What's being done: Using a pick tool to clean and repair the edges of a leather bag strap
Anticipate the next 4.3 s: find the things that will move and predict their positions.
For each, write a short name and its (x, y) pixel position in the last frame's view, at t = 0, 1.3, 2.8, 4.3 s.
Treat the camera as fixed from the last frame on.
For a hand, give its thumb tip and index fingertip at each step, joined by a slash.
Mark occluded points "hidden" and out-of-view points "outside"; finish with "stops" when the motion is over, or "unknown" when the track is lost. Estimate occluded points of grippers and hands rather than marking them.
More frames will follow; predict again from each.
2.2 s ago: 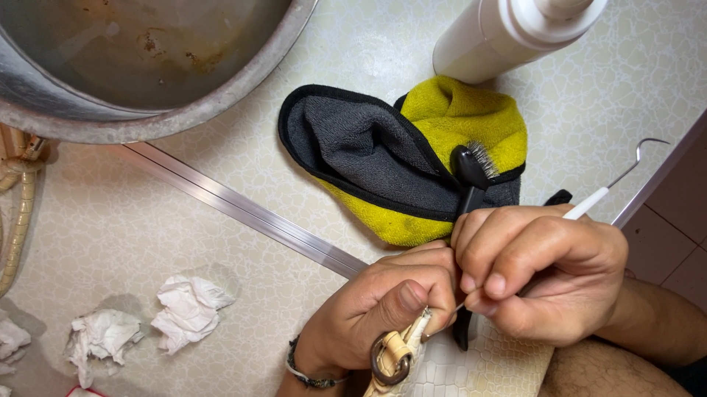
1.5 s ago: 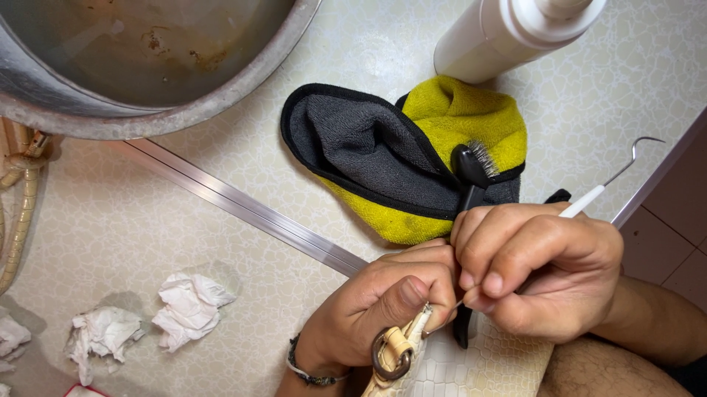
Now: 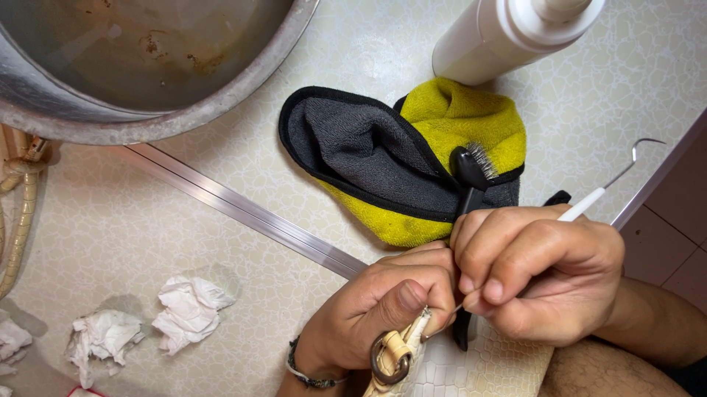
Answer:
white-handled metal pick tool: (544, 235) (536, 224) (529, 217) (529, 219)
right hand: (493, 317)/(492, 300) (477, 299)/(487, 293) (467, 289)/(481, 278) (465, 288)/(486, 274)

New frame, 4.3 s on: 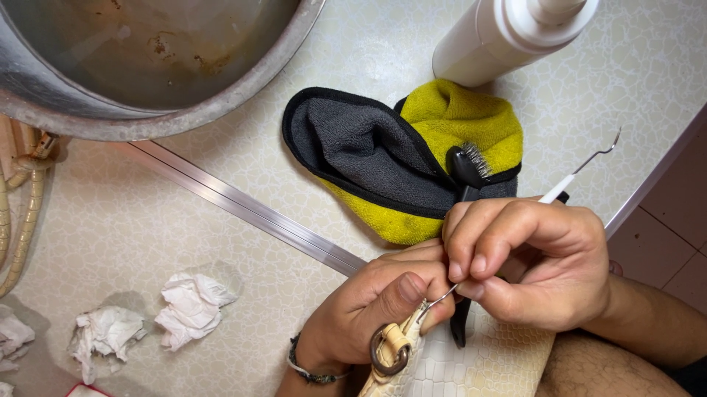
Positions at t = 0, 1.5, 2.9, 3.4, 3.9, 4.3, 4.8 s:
right hand: (463, 287)/(483, 272) (468, 293)/(485, 286) (474, 296)/(502, 289) (484, 302)/(500, 291) (473, 299)/(495, 293) (476, 300)/(497, 293) (473, 300)/(504, 294)

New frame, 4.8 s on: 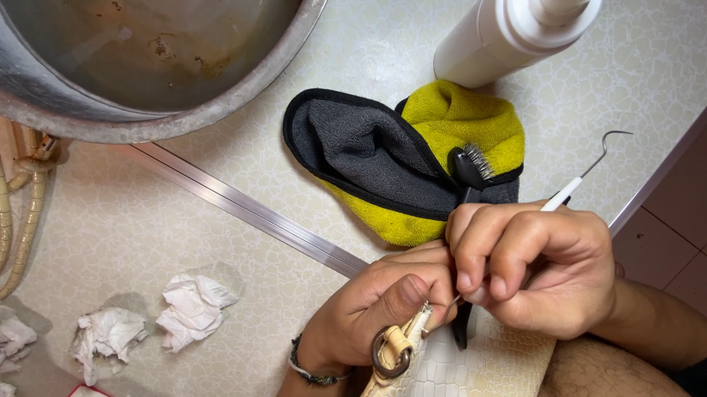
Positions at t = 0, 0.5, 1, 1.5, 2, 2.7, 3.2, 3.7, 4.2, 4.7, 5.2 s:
white-handled metal pick tool: (526, 229) (526, 230) (527, 229) (524, 230) (524, 230) (525, 233) (540, 236) (544, 209) (513, 201) (529, 203) (527, 203)
cream crocodile-pattern leather bag: (466, 362) (466, 362) (466, 362) (465, 364) (466, 364) (465, 363) (467, 364) (472, 349) (484, 341) (494, 346) (495, 348)
left hand: (416, 279)/(430, 329) (417, 282)/(430, 329) (416, 280)/(430, 330) (414, 281)/(428, 328) (417, 281)/(429, 326) (416, 280)/(430, 328) (418, 280)/(429, 330) (405, 256)/(426, 304) (393, 257)/(415, 279) (411, 254)/(428, 304) (426, 257)/(429, 309)
right hand: (474, 300)/(505, 294) (474, 302)/(505, 297) (475, 302)/(509, 295) (474, 303)/(507, 295) (473, 302)/(508, 295) (475, 307)/(503, 304) (496, 313)/(502, 320) (490, 247)/(512, 211) (454, 263)/(462, 262) (475, 270)/(488, 273) (473, 269)/(485, 274)

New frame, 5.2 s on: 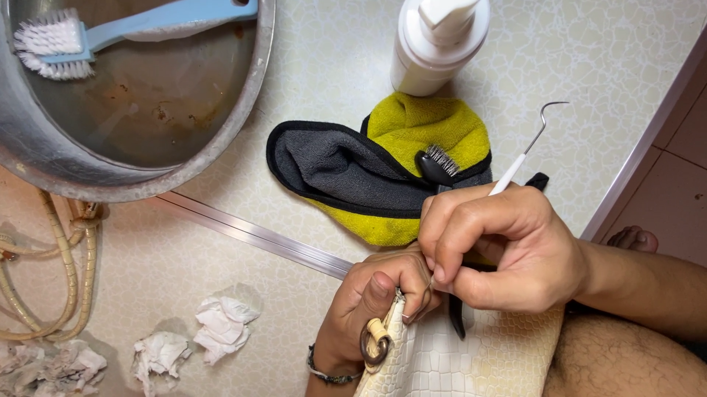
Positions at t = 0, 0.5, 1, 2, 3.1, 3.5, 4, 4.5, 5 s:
white-handled metal pick tool: (481, 207) (484, 210) (484, 209) (480, 203) (480, 194) stops
right hand: (438, 276)/(447, 281) (439, 279)/(450, 280) (440, 279)/(451, 281) (439, 271)/(445, 264) (430, 264)/(435, 250) (430, 266)/(435, 250) (427, 266)/(437, 255) (430, 265)/(441, 249) (430, 267)/(446, 253)

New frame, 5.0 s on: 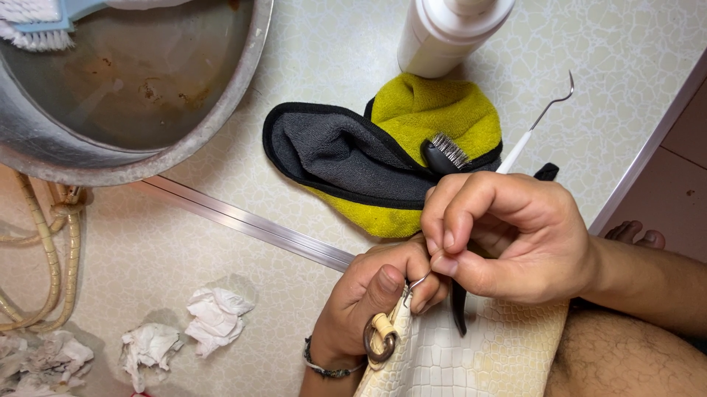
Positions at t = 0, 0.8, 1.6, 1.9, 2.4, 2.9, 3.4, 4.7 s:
right hand: (437, 262)/(455, 247) (440, 263)/(462, 248) (439, 263)/(466, 249) (439, 261)/(469, 247) (441, 261)/(471, 247) (441, 261)/(475, 247) (445, 263)/(482, 243) (445, 265)/(457, 239)

